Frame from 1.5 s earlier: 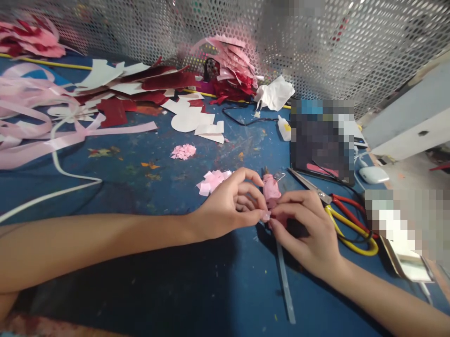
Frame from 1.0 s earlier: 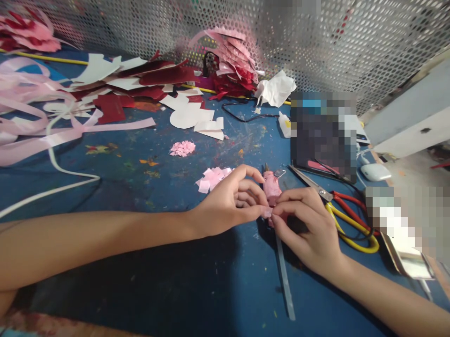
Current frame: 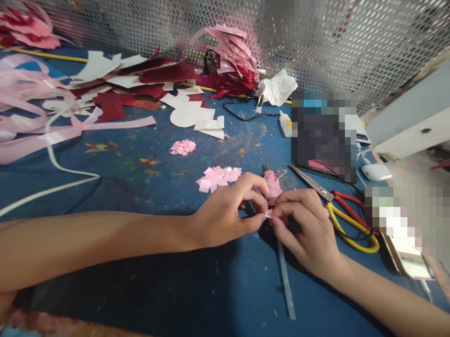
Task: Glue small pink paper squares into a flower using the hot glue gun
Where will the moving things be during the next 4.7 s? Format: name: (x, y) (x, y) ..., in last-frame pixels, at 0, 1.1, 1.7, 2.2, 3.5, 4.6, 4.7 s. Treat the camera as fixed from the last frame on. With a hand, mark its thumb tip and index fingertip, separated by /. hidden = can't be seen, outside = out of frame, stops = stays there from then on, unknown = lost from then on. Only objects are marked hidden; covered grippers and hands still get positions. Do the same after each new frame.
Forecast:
small pink paper square: (269, 213) (265, 218) (266, 217) (267, 229) (287, 252) hidden hidden
left hand: (266, 215)/(266, 202) (256, 221)/(261, 203) (260, 219)/(260, 204) (259, 230)/(265, 229) (267, 265)/(292, 265) (204, 114)/(183, 129) (195, 128)/(179, 135)
right hand: (275, 217)/(274, 218) (271, 222)/(270, 218) (272, 220)/(273, 221) (270, 230)/(272, 234) (286, 254)/(283, 265) (266, 261)/(271, 267) (268, 262)/(270, 268)

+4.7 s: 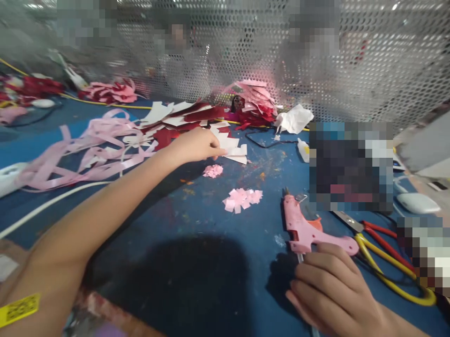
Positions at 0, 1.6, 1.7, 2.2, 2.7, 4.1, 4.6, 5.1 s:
pink hot glue gun: (304, 230) (331, 243) (332, 244) (310, 257) (310, 254) (292, 221) stops
small pink paper square: hidden (265, 192) (265, 196) (267, 202) (268, 204) (285, 242) (289, 243) (289, 245)
left hand: (226, 154)/(213, 160) (267, 190)/(266, 191) (266, 194)/(265, 195) (269, 201)/(268, 200) (267, 202)/(268, 203) (287, 243)/(285, 240) (284, 244)/(288, 234) (288, 250)/(287, 228)
right hand: (292, 283)/(295, 290) (330, 240)/(323, 227) (329, 242)/(319, 231) (321, 243)/(307, 242) (317, 241)/(305, 242) (296, 247)/(293, 243) (298, 246)/(296, 248) (297, 248)/(296, 250)

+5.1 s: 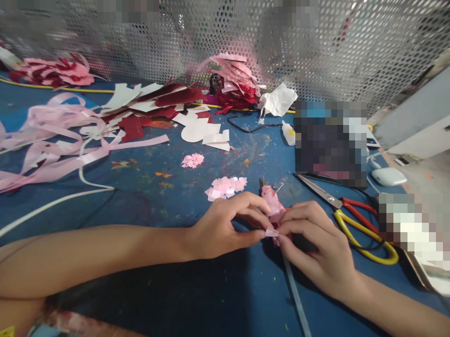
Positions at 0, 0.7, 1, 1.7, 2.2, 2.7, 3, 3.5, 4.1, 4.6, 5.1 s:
pink hot glue gun: (274, 206) (274, 206) (274, 206) (274, 206) (274, 206) (274, 206) (274, 206) (274, 206) (274, 206) (278, 217) (297, 229)
small pink paper square: (271, 232) (269, 239) (268, 242) (274, 244) (271, 244) (218, 153) (202, 148) (203, 145) (195, 146) stops
small pink paper square: hidden hidden hidden hidden hidden hidden hidden hidden hidden (226, 183) (237, 188)
left hand: (270, 237)/(269, 215) (260, 239)/(267, 226) (259, 239)/(268, 242) (266, 248)/(273, 241) (272, 249)/(284, 246) (211, 156)/(220, 154) (200, 145)/(203, 150) (198, 145)/(203, 140) (225, 189)/(229, 189) (224, 182)/(224, 186) (238, 193)/(238, 193)
right hand: (280, 234)/(278, 236) (275, 239)/(276, 246) (271, 245)/(271, 247) (277, 249)/(276, 255) (280, 236)/(290, 245) (287, 236)/(301, 254) (286, 231)/(301, 247) (285, 233)/(300, 249) (279, 229)/(283, 218) (305, 230)/(288, 204) (305, 222)/(295, 211)

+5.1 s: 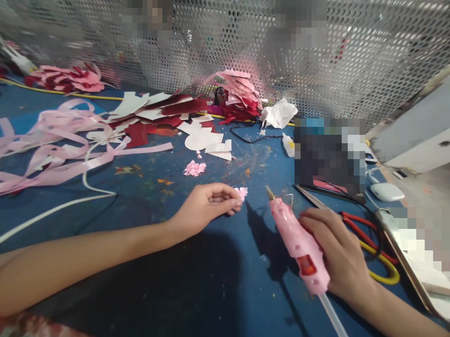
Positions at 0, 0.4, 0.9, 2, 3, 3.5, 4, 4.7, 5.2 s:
pink hot glue gun: (299, 243) (285, 261) (283, 259) (286, 223) (279, 219) stops
small pink paper square: (240, 198) (242, 206) (243, 209) (251, 220) (282, 234) (284, 234) (284, 237) (281, 244) (278, 253)
left hand: (241, 204)/(240, 204) (242, 206)/(243, 207) (242, 212)/(244, 211) (245, 222)/(250, 223) (284, 237)/(280, 235) (281, 241)/(285, 235) (277, 238)/(280, 240) (276, 244)/(277, 248) (270, 263)/(271, 272)
right hand: (307, 236)/(297, 224) (295, 250)/(284, 243) (291, 246)/(283, 246) (295, 237)/(288, 214) (290, 239)/(284, 237) (292, 239)/(290, 245) (289, 241)/(291, 248) (285, 250)/(285, 253) (282, 266)/(277, 266)

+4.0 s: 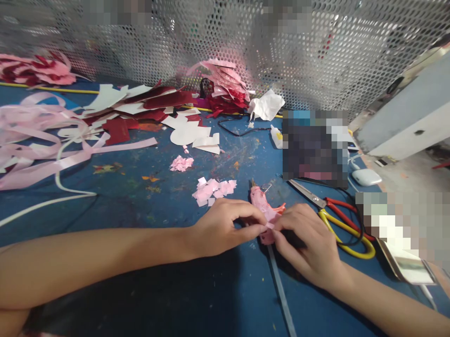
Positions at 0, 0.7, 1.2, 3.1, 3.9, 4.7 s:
small pink paper square: (270, 226) (267, 233) (264, 241) hidden hidden hidden
left hand: (264, 227)/(267, 229) (262, 233)/(264, 237) (257, 251)/(258, 260) unknown
right hand: (275, 229)/(276, 235) (272, 238)/(271, 241) (268, 253)/(264, 253) (273, 237)/(286, 255) (272, 237)/(286, 256) (267, 240)/(260, 231)

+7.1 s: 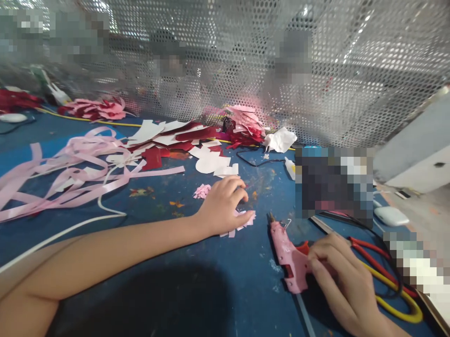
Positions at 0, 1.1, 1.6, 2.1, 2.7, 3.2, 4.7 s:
pink hot glue gun: (290, 256) (290, 250) (318, 258) (333, 284) (315, 285) (312, 281) (312, 243)
small pink paper square: hidden (255, 210) (277, 264) (269, 222) (269, 224) (270, 225) (270, 220)
left hand: (251, 210)/(247, 202) (258, 211)/(253, 212) (285, 259)/(275, 253) (271, 216)/(270, 218) (272, 221)/(273, 222) stops
right hand: (313, 261)/(312, 268) (313, 268)/(297, 245) (316, 256)/(319, 245) (342, 267)/(326, 262) (322, 268)/(311, 268) (319, 266)/(310, 267) (323, 256)/(317, 237)

